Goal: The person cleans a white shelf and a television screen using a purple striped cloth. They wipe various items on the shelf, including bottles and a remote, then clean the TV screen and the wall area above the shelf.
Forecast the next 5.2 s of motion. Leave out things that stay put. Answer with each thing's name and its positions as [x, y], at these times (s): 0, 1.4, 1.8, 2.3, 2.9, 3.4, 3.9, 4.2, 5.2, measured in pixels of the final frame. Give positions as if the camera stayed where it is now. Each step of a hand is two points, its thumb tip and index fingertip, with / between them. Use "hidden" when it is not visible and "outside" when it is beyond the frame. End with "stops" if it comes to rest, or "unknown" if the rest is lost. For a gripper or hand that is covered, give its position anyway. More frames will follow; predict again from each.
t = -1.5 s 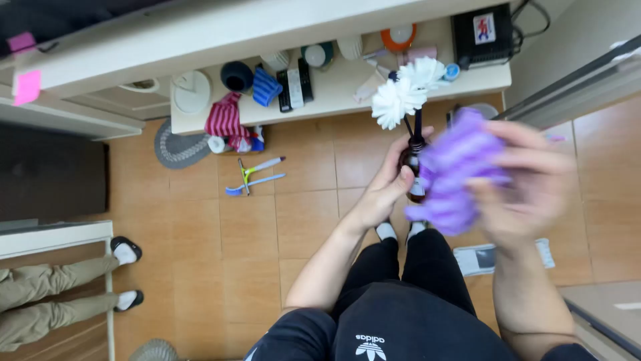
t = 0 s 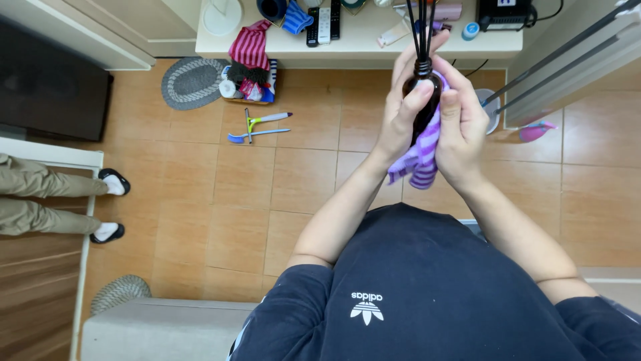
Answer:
purple striped cloth: [425, 150] [388, 56] [394, 99] [390, 124] [384, 101] [374, 81] [427, 109] [464, 88] outside
brown diffuser bottle with white flowers: [423, 96] [367, 65] [388, 60] [386, 85] [357, 70] [342, 48] [413, 82] [466, 47] outside
left hand: [426, 91]/[442, 59] [358, 54]/[372, 31] [372, 82]/[378, 39] [404, 89]/[398, 56] [337, 38]/[361, 43] [316, 27]/[341, 25] [430, 85]/[432, 57] [471, 60]/[472, 23] outside
right hand: [449, 91]/[441, 62] [393, 48]/[427, 11] [390, 52]/[393, 31] [417, 44]/[398, 55] [374, 116]/[370, 98] [363, 111]/[355, 96] [413, 97]/[422, 69] [450, 65]/[469, 43] outside

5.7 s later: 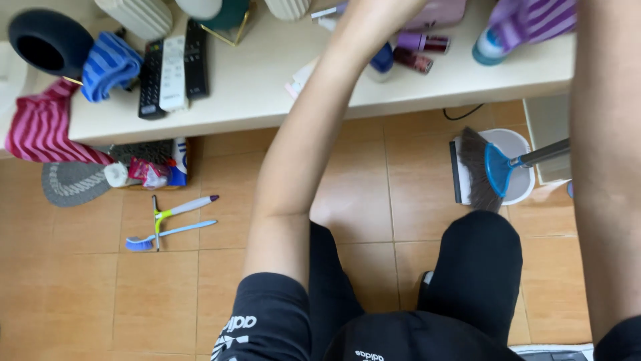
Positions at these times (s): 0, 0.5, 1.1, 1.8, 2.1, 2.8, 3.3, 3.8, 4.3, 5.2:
purple striped cloth: [454, 49] [373, 109] [351, 111] [280, 120] [325, 105] [328, 111] [437, 127] [452, 113] [480, 112] [600, 114]
pale pink cosmetic tube: [301, 79] [301, 79] [319, 94] [231, 116] [243, 120] [288, 114] [362, 102] [372, 77] [368, 86] [368, 86]
roll-on bottle with dark blue cap: [381, 60] [355, 65] [293, 117] [224, 176] [230, 181] [284, 172] [320, 155] [364, 135] [337, 99] [355, 119]
small teal jar with blue-labelled lid: [490, 47] [490, 47] [490, 47] [490, 47] [490, 47] [490, 47] [490, 47] [490, 47] [490, 47] [551, 64]

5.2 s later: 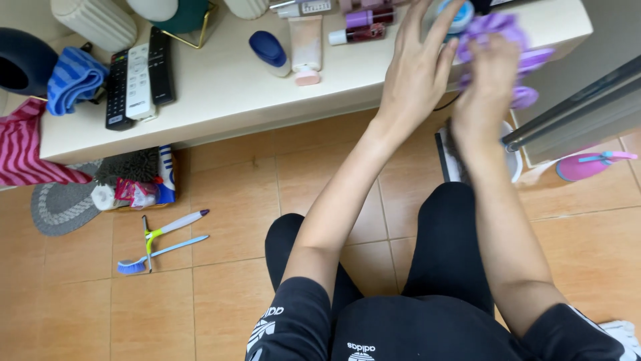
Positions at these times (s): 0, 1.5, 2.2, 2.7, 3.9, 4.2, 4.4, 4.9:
purple striped cloth: [501, 50] [445, 139] [406, 162] [304, 168] [412, 165] [393, 164] [347, 184] [279, 249]
roll-on bottle with dark blue cap: [269, 52] [269, 52] [269, 52] hidden [371, 48] hidden hidden hidden
small teal jar with blue-labelled lid: [454, 16] [395, 107] [416, 52] stops
small teal jar with blue-labelled lid: [265, 234] [265, 234] [265, 234] [265, 234] [265, 234] [265, 234] [265, 234] [256, 260]
left hand: [454, 41]/[457, 0] [410, 120]/[387, 88] [285, 83]/[227, 74] [276, 180]/[297, 147] [396, 60]/[376, 30] [398, 76]/[360, 52] [306, 183]/[273, 168] [258, 262]/[244, 260]
right hand: [482, 70]/[473, 41] [458, 124]/[454, 120] [411, 146]/[412, 139] [307, 192]/[287, 179] [416, 128]/[416, 120] [392, 126]/[395, 119] [342, 156]/[342, 151] [273, 240]/[269, 239]

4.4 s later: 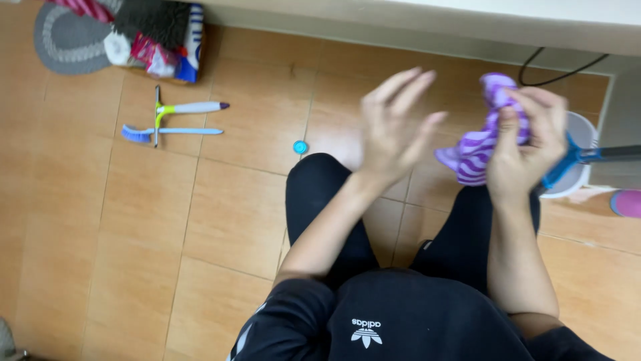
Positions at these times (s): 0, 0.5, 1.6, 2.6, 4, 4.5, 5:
purple striped cloth: [484, 140] [326, 165] [398, 182] outside [523, 66] [538, 66] [533, 65]
pale pink cosmetic tube: outside outside outside outside [411, 17] outside hidden
small teal jar with blue-labelled lid: [301, 147] [288, 162] hidden outside outside stops
left hand: [444, 116]/[425, 78] [294, 167]/[280, 158] [388, 169]/[404, 161] outside [414, 61]/[382, 23] [396, 26]/outside outside
right hand: [504, 104]/[506, 97] [323, 154]/[320, 150] [389, 206]/[378, 201] outside [485, 77]/[472, 57] [489, 81]/[477, 65] [493, 85]/[481, 64]

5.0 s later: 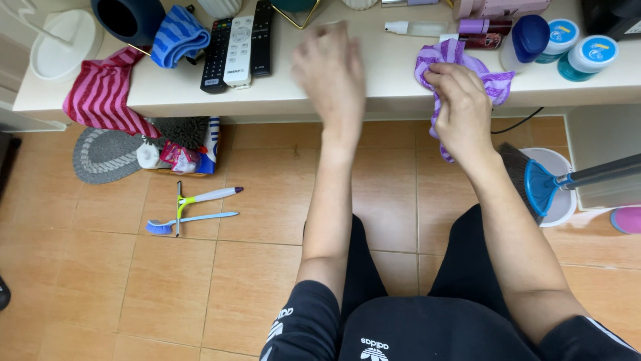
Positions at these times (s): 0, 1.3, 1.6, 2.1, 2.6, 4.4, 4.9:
purple striped cloth: [461, 70] [451, 46] [436, 51] [441, 50] [409, 60] [450, 115] [489, 128]
small clear spray bottle: [417, 28] outside outside outside [332, 30] hidden hidden
slim lavender and silver cosmetic tube: hidden hidden outside [383, 1] [340, 7] hidden hidden
left hand: [354, 40]/[343, 23] [392, 3]/outside outside [381, 3]/outside [345, 35]/[331, 38] unknown
right hand: [442, 89]/[428, 77] [425, 57]/[418, 40] [401, 59]/[398, 37] [406, 63]/[402, 38] [391, 13]/[394, 12] [463, 91]/[458, 98] [499, 118]/[492, 110]

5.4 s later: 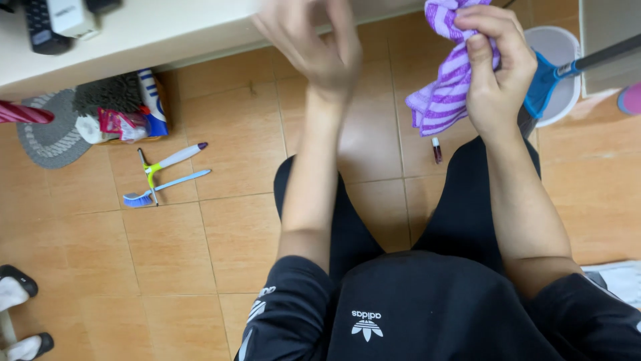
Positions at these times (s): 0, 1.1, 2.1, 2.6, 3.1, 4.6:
purple striped cloth: [450, 78] [485, 78] [516, 56] [532, 32] [500, 45] [412, 145]
red lip tint with white cap: [437, 150] [437, 112] hidden hidden outside hidden
left hand: outside [438, 117]/[438, 106] unknown
right hand: [470, 28]/[462, 25] [495, 65]/[489, 59] outside outside outside [393, 176]/[386, 176]

